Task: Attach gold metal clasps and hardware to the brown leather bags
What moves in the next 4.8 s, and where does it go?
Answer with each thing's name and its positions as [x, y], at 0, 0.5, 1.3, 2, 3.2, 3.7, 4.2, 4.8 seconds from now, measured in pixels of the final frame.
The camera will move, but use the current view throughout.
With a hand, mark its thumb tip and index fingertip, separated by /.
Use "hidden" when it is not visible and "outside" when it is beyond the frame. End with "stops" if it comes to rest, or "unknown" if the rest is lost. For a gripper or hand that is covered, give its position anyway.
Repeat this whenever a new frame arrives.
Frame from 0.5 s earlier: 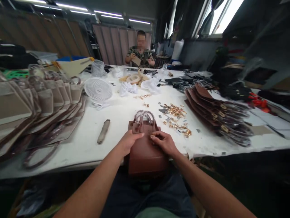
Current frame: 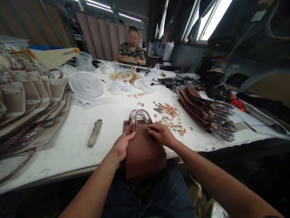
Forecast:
right hand: [149, 131]/[146, 128] [147, 131]/[143, 129] [148, 131]/[144, 130] [146, 132]/[144, 133] [145, 132]/[146, 133] [145, 133]/[145, 132] [145, 134]/[142, 132] [143, 132]/[143, 133]

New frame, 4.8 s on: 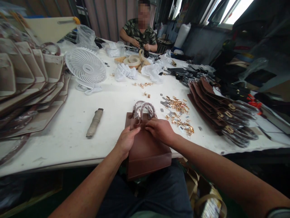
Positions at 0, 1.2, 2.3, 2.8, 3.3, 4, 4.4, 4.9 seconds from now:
brown leather handbag: [148, 145] [155, 142] [150, 143] [147, 143] [143, 144] [139, 143] stops
gold twist lock clasp: hidden [154, 124] [151, 127] [148, 129] [147, 129] hidden hidden hidden
small gold strap fitting: hidden hidden hidden [186, 127] [136, 131] [136, 131] [136, 130] [133, 129]
left hand: [142, 128]/[142, 124] [147, 124]/[137, 116] [135, 125]/[133, 122] [131, 128]/[129, 125] [129, 128]/[129, 124] stops
right hand: [147, 128]/[147, 129] [171, 140]/[168, 137] [187, 133]/[190, 135] [187, 129]/[185, 129] [137, 133]/[137, 134] [136, 134]/[137, 139] [135, 134]/[134, 128] [135, 131]/[133, 133]

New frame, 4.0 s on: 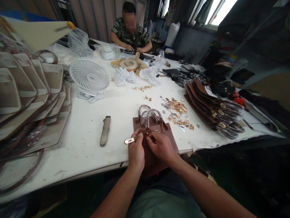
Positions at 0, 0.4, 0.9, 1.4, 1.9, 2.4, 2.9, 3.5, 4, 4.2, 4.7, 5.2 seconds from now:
brown leather handbag: [153, 145] [153, 145] [152, 146] [152, 146] [157, 144] [160, 140] [169, 143] [161, 146] [162, 144] [165, 138] [161, 146] [162, 146]
gold twist lock clasp: hidden hidden hidden hidden hidden [159, 128] [167, 130] hidden hidden hidden hidden hidden
small gold strap fitting: hidden hidden hidden hidden hidden [193, 123] [194, 122] [173, 133] [173, 131] [172, 131] [172, 129] [176, 132]
left hand: [142, 133]/[141, 129] [142, 133]/[140, 129] [141, 133]/[141, 129] [142, 134]/[144, 129] [142, 130]/[140, 126] [148, 129]/[142, 124] [162, 131]/[155, 120] [166, 125]/[168, 122] [174, 125]/[175, 125] [189, 130]/[183, 123] [165, 137]/[163, 128] [168, 136]/[164, 129]
right hand: [148, 137]/[150, 142] [148, 137]/[146, 132] [148, 135]/[146, 137] [147, 134]/[146, 132] [156, 138]/[155, 131] [192, 125]/[193, 122] [193, 124]/[195, 124] [175, 136]/[174, 135] [168, 136]/[165, 132] [169, 136]/[167, 132] [175, 132]/[173, 130] [178, 133]/[176, 133]

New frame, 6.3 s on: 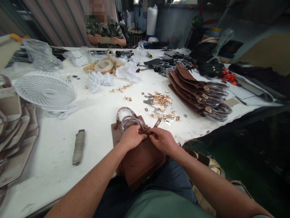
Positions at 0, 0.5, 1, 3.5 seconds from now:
brown leather handbag: [139, 153] [139, 153] [139, 153] [121, 171]
right hand: [152, 137]/[147, 133] [152, 136]/[148, 136] [151, 136]/[148, 135] [106, 154]/[110, 144]

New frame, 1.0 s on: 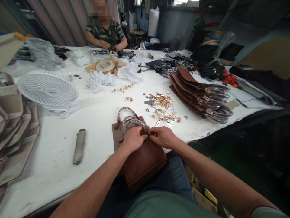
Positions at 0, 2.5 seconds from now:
brown leather handbag: [140, 154] [123, 171]
right hand: [152, 137]/[149, 136] [108, 154]/[112, 144]

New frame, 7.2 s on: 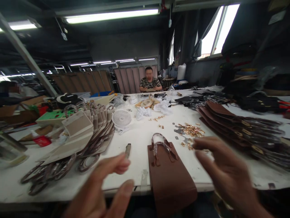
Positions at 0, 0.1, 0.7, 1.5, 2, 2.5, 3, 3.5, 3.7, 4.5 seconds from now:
brown leather handbag: [170, 173] [170, 172] [162, 160] [170, 171] [171, 167] [167, 162] [163, 152] [162, 151] [163, 150] [166, 151]
gold metal clasp: hidden hidden hidden hidden hidden [183, 140] [164, 140] [153, 144] [154, 144] [159, 143]
right hand: [196, 154]/[193, 145] [179, 159]/[177, 154] [169, 152]/[167, 146] [175, 149]/[171, 146] [175, 146]/[172, 142] [187, 142]/[184, 139] [168, 140]/[167, 143] [155, 141]/[157, 149] [157, 141]/[155, 145] [162, 144]/[161, 144]

